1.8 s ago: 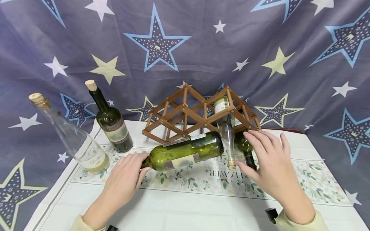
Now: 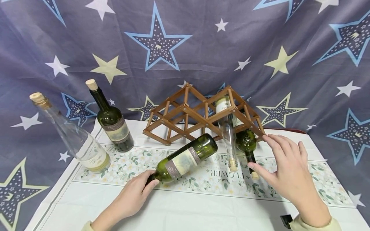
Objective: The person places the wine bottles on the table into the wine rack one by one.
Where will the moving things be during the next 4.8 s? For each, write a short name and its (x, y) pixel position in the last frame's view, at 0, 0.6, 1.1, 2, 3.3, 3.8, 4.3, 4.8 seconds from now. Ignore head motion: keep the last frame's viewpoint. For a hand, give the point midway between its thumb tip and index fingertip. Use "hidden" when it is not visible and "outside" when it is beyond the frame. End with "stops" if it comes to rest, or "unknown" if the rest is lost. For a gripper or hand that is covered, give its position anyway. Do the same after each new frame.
green wine bottle with cork: (182, 162) (185, 161) (187, 160) (191, 160) (195, 161) (198, 160) (200, 158) (203, 157)
left hand: (155, 174) (160, 176) (162, 176) (172, 184) (184, 186) (188, 187) (194, 185) (197, 183)

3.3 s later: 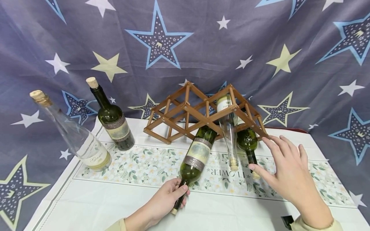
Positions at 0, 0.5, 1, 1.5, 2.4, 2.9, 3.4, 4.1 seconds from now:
green wine bottle with cork: (196, 160) (198, 159) (201, 157) (203, 156) (205, 153) (205, 152) (206, 150) (206, 145)
left hand: (184, 185) (189, 186) (194, 184) (198, 181) (202, 176) (203, 174) (204, 171) (203, 168)

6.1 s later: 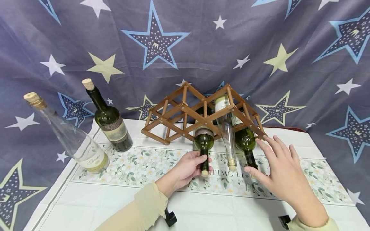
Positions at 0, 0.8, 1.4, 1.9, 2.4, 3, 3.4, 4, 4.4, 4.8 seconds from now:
left hand: (203, 155) (202, 151) (202, 149) (201, 149) (199, 151) (193, 150) (191, 149) (189, 149) (187, 149) (182, 150)

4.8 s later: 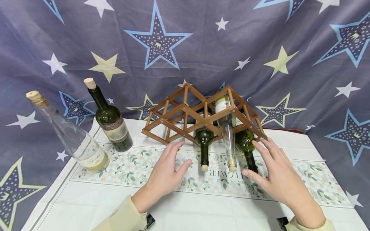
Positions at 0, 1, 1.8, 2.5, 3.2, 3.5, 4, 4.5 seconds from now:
left hand: (183, 150) (160, 144) (127, 135) (105, 128) (78, 124) (65, 123) stops

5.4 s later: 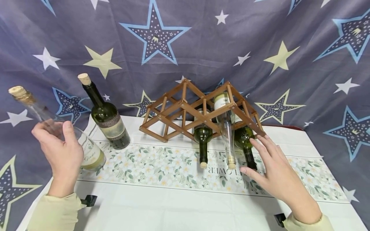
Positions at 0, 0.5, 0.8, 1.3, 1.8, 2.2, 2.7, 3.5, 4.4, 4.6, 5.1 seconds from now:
clear wine bottle with cork: (68, 137) (68, 135) (69, 135) (74, 134) (85, 132) (92, 130) (104, 129) (123, 129) (145, 133) (150, 134) (158, 139)
left hand: (56, 120) (56, 119) (58, 119) (62, 118) (74, 117) (80, 116) (90, 114) (108, 115) (125, 118) (128, 119) (136, 124)
right hand: (240, 154) (241, 153) (240, 153) (239, 152) (235, 150) (231, 149) (225, 147) (212, 147) (199, 150) stops

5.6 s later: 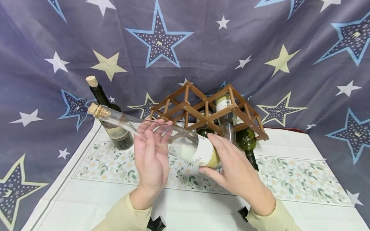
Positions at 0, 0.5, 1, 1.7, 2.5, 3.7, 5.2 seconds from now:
clear wine bottle with cork: (168, 140) (173, 139) (179, 135) (189, 128) (199, 123) (197, 130) (196, 136)
left hand: (146, 126) (150, 125) (155, 120) (157, 124) (141, 120) (172, 126) (177, 132)
right hand: (199, 151) (203, 150) (211, 143) (221, 138) (231, 132) (230, 135) (228, 137)

